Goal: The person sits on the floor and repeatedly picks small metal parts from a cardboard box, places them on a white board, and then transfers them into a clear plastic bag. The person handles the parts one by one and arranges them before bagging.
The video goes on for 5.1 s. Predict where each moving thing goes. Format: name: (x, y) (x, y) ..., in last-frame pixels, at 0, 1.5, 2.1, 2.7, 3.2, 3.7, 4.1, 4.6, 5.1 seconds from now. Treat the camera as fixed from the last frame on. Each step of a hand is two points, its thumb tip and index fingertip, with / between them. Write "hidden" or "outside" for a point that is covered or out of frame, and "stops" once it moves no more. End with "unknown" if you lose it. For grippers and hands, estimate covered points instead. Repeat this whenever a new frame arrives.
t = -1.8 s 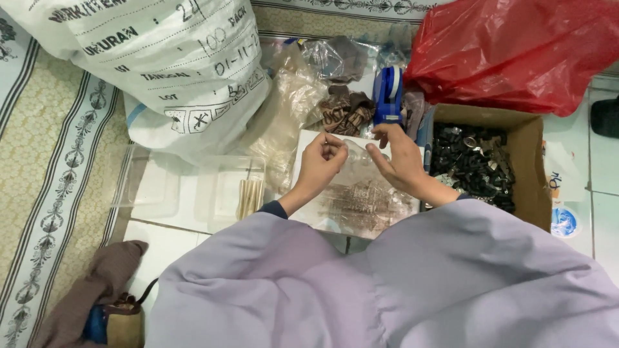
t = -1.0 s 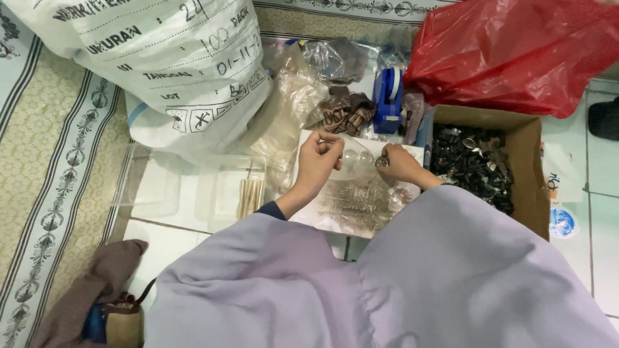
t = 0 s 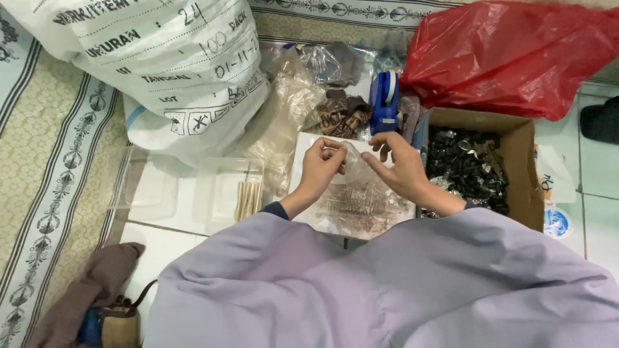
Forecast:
small clear plastic bag: (354, 166) (353, 159) (351, 162) (331, 153) (339, 160) (342, 161) (345, 161) (330, 156) (352, 164)
round metal buckle: hidden hidden (361, 148) (346, 157) hidden hidden hidden hidden hidden
left hand: (344, 149)/(342, 147) (341, 145)/(339, 143) (340, 143)/(337, 139) (299, 128)/(296, 128) (327, 143)/(324, 141) (333, 143)/(330, 142) (332, 142)/(329, 139) (314, 129)/(310, 129) (341, 142)/(339, 139)
right hand: (363, 153)/(371, 144) (362, 171)/(370, 156) (359, 154)/(368, 152) (354, 146)/(349, 137) (354, 169)/(354, 154) (366, 140)/(374, 144) (343, 145)/(348, 137) (344, 182)/(346, 166) (361, 155)/(361, 156)

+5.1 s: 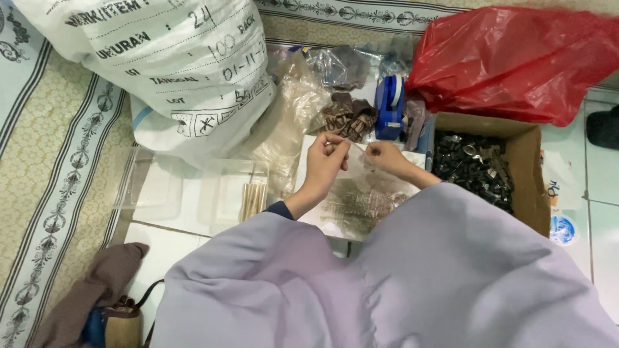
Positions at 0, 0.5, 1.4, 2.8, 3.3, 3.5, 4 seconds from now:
small clear plastic bag: (357, 166) (356, 168) (408, 135) (384, 108) (382, 113) (377, 119) (365, 142)
left hand: (346, 144)/(344, 141) (348, 143)/(347, 141) (378, 141)/(371, 133) (369, 170)/(368, 157) (372, 170)/(363, 169) (369, 169)/(354, 171) (360, 180)/(358, 178)
right hand: (365, 158)/(365, 158) (359, 157)/(369, 158) (361, 162)/(359, 169) (385, 161)/(382, 157) (392, 155)/(385, 147) (391, 155)/(376, 153) (376, 172)/(368, 170)

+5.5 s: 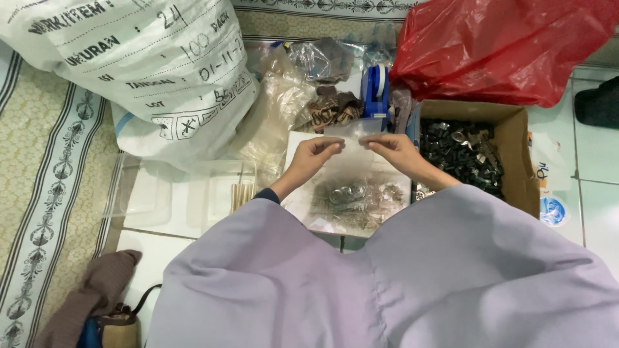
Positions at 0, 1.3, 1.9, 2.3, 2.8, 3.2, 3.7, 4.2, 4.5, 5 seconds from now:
small clear plastic bag: (352, 166) (352, 173) (351, 175) (350, 175) (350, 176) (350, 178) (349, 179) (349, 181) stops
left hand: (341, 145)/(344, 139) (335, 153)/(336, 148) (327, 148)/(331, 144) (325, 148)/(332, 147) (330, 155)/(331, 143) (327, 155)/(332, 153) (331, 158)/(332, 148) (331, 163)/(335, 159) (333, 163)/(336, 155) (332, 169)/(334, 166)
right hand: (366, 144)/(360, 139) (379, 146)/(371, 143) (377, 147)/(373, 143) (377, 150)/(369, 149) (374, 151)/(369, 143) (374, 155)/(370, 153) (371, 156)/(369, 151) (373, 164)/(370, 159) (371, 160)/(367, 151) (369, 167)/(365, 163)

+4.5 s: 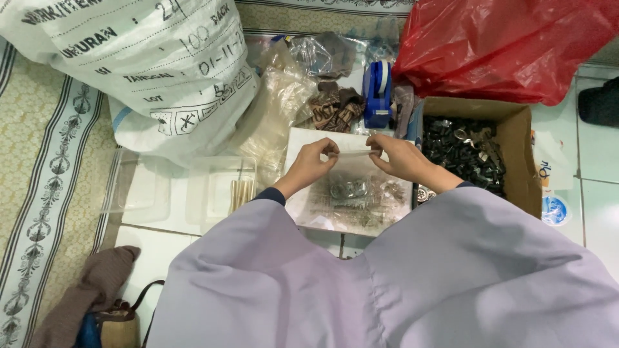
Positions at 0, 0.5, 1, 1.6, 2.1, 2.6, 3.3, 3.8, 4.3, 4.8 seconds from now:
small clear plastic bag: (351, 178) (350, 182) (350, 183) (350, 184) (350, 188) (352, 186) (349, 191) (350, 182) (351, 172) (350, 170)
left hand: (335, 159)/(338, 151) (333, 165)/(336, 162) (337, 168)/(338, 161) (341, 173)/(340, 167) (339, 173)/(341, 167) (343, 175)/(345, 169) (342, 180)/(342, 173) (348, 174)/(347, 166) (348, 157)/(351, 159) (349, 156)/(351, 156)
right hand: (374, 156)/(370, 147) (372, 163)/(368, 159) (369, 166)/(366, 159) (363, 167)/(360, 159) (366, 175)/(360, 168) (362, 172)/(358, 159) (359, 182)/(360, 174) (356, 174)/(354, 168) (358, 163)/(358, 157) (360, 154)/(359, 145)

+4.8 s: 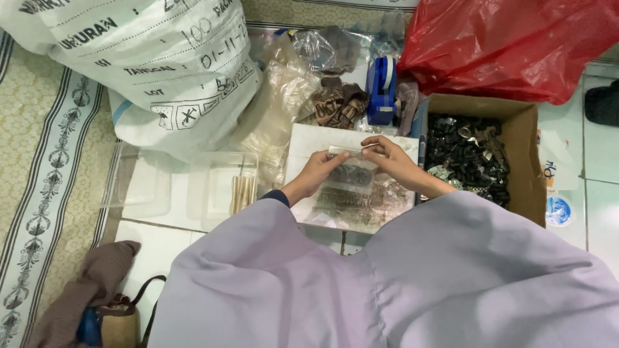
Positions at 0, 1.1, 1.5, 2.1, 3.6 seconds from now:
right hand: (362, 152)/(362, 144) (368, 154)/(363, 150) (368, 150)/(362, 146) (390, 108)/(387, 109) (382, 98)/(389, 102)

